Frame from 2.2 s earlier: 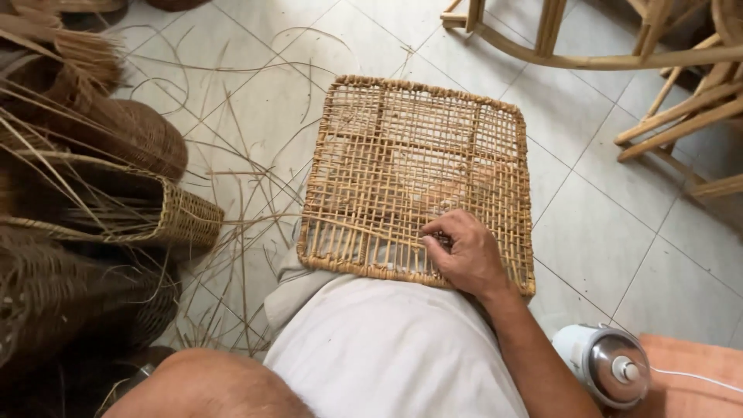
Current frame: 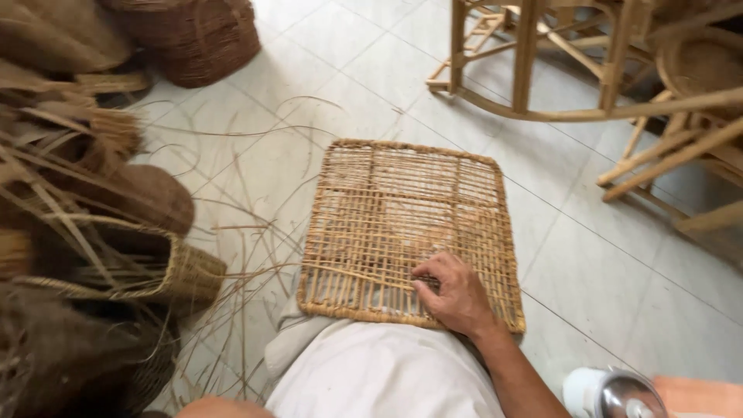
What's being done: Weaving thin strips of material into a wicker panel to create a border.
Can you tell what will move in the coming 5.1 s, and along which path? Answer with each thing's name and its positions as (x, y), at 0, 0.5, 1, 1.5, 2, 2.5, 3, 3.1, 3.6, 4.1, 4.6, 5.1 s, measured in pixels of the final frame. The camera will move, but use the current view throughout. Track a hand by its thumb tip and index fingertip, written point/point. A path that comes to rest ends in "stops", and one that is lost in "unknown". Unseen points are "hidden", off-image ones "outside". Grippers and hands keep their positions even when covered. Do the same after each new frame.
long thin rattan strip: (302, 264) (302, 264) (302, 264) (312, 269) (197, 226) (283, 220) (386, 266) (444, 242) (456, 239) (455, 230) (456, 223) (447, 226)
right hand: (415, 284)/(413, 275) (413, 284)/(412, 274) (419, 282)/(414, 278) (434, 271)/(424, 264) (440, 272)/(430, 263) (415, 285)/(401, 267) (484, 284)/(471, 283) (494, 276)/(479, 250) (412, 304)/(401, 288) (402, 297)/(401, 296) (389, 284)/(388, 291) (389, 304)/(394, 306)

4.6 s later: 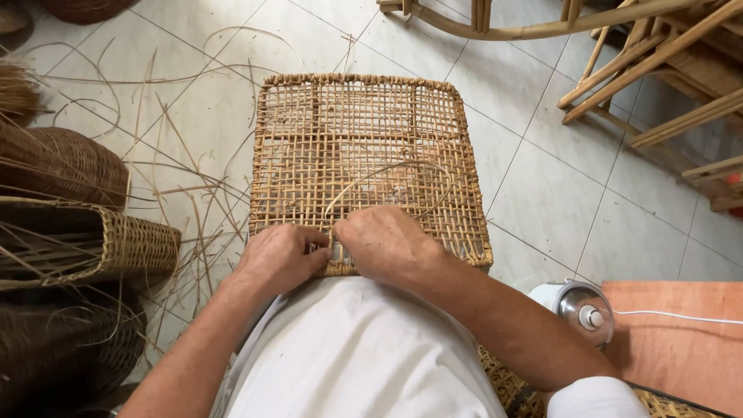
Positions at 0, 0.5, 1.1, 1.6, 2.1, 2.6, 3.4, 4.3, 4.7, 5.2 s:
long thin rattan strip: (420, 164) (411, 167) (408, 157) (406, 156) (405, 156) (406, 156) (405, 164) (396, 179) (387, 202) (386, 243)
left hand: (327, 257)/(329, 250) (328, 256)/(326, 252) (326, 250)/(320, 251) (307, 252)/(304, 242) (308, 254)/(314, 240) (316, 247)/(310, 241) (301, 251)/(303, 243) (313, 252)/(310, 253) (259, 226)/(267, 229) (197, 241)/(209, 240)
right hand: (357, 235)/(357, 243) (358, 256)/(364, 258) (354, 249)/(351, 249) (354, 250)/(355, 247) (353, 249)/(355, 248) (348, 252)/(351, 250) (317, 244)/(306, 246) (299, 216)/(280, 205) (387, 167)/(365, 159) (366, 207)/(353, 195)

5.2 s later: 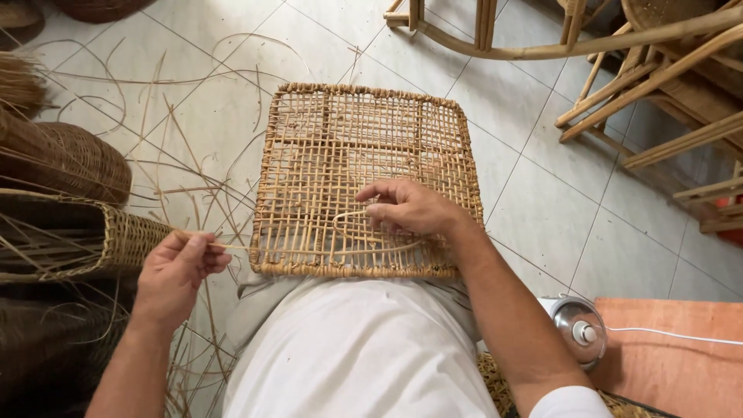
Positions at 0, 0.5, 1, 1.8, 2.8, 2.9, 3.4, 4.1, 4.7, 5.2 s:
long thin rattan strip: (389, 250) (387, 248) (273, 242) (160, 328) (148, 221) (149, 204) (146, 193) (135, 222) (158, 235) hidden
left hand: (201, 241)/(213, 240) (280, 256)/(285, 251) (207, 225)/(213, 235) (282, 291)/(289, 254) (291, 250)/(284, 265) (292, 250)/(282, 266) (280, 229)/(271, 250) (254, 228)/(249, 249) (243, 250)/(267, 254) (314, 243)/(310, 237)
right hand: (371, 213)/(358, 200) (345, 223)/(321, 213) (331, 224)/(334, 228) (338, 244)/(339, 240) (332, 237)/(341, 238) (331, 237)/(337, 237) (339, 243)/(355, 242) (337, 238)/(347, 237) (355, 229)/(348, 226) (347, 239)/(350, 232)

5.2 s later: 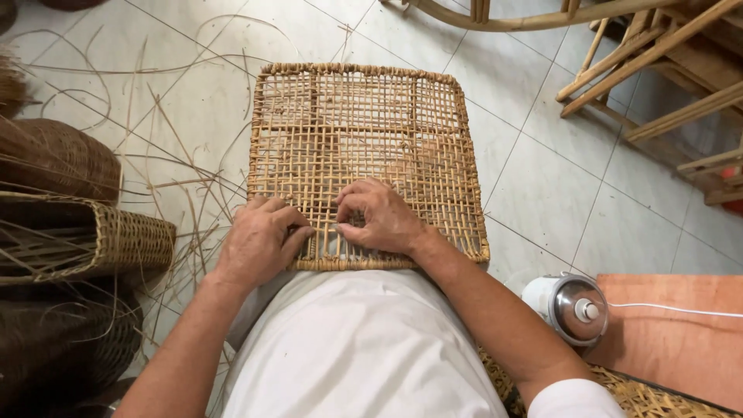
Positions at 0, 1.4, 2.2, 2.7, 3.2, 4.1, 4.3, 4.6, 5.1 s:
square woven wicker panel: (363, 164) (369, 172) (375, 170) (376, 173) (369, 167) stops
long thin rattan strip: hidden hidden hidden (247, 232) (163, 248) (422, 184) (427, 186) (435, 181) (438, 147)
left hand: (307, 233)/(303, 228) (312, 241)/(306, 241) (308, 239)/(301, 241) (237, 241)/(233, 243) (72, 203)/(76, 200) (313, 250)/(314, 245) (324, 250)/(322, 246) (312, 248)/(311, 240) (326, 251)/(316, 255)
right hand: (340, 227)/(343, 221) (474, 225)/(485, 197) (398, 238)/(396, 215) (406, 233)/(400, 212) (396, 202)/(387, 181) (364, 251)/(363, 241) (367, 248)/(366, 247) (380, 236)/(386, 235) (371, 219)/(378, 226)

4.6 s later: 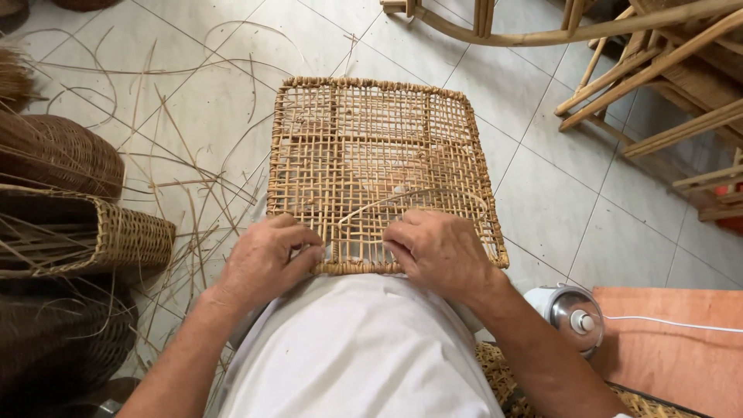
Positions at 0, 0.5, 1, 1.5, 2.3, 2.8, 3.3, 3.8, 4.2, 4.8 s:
long thin rattan strip: (447, 192) (450, 157) (451, 157) (444, 154) (430, 170) (429, 168) (423, 161) (418, 148) stops
left hand: (322, 252)/(320, 245) (334, 256)/(323, 259) (333, 263)/(329, 255) (337, 254)/(328, 255) (324, 253)/(324, 249) (328, 256)/(319, 254) (328, 248)/(315, 250) (313, 248)/(311, 242) (302, 249)/(308, 235) (321, 251)/(315, 246)
right hand: (390, 244)/(395, 243) (382, 226)/(387, 233) (380, 231)/(386, 235) (372, 238)/(379, 241) (378, 260)/(388, 259) (382, 256)/(393, 258) (376, 255)/(385, 257) (364, 252)/(365, 246) (343, 241)/(328, 247) (355, 241)/(342, 239)

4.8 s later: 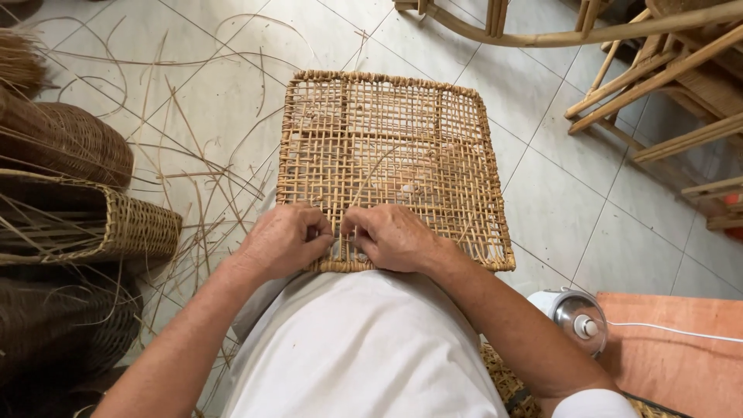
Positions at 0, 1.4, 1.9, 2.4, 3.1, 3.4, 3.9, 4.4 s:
long thin rattan strip: (423, 144) (424, 149) (432, 168) (428, 175) (429, 169) (430, 180) (430, 181) (425, 183)
left hand: (329, 245)/(322, 240) (321, 236)/(306, 243) (295, 221)/(287, 233) (314, 231)/(316, 230) (329, 253)/(317, 251) (331, 249)/(316, 246) stops
right hand: (362, 236)/(349, 234) (339, 241)/(344, 236) (325, 241)/(314, 224) (340, 228)/(330, 223) (344, 233)/(335, 227) (341, 236)/(336, 232) (347, 240)/(345, 240) (342, 240)/(346, 239)

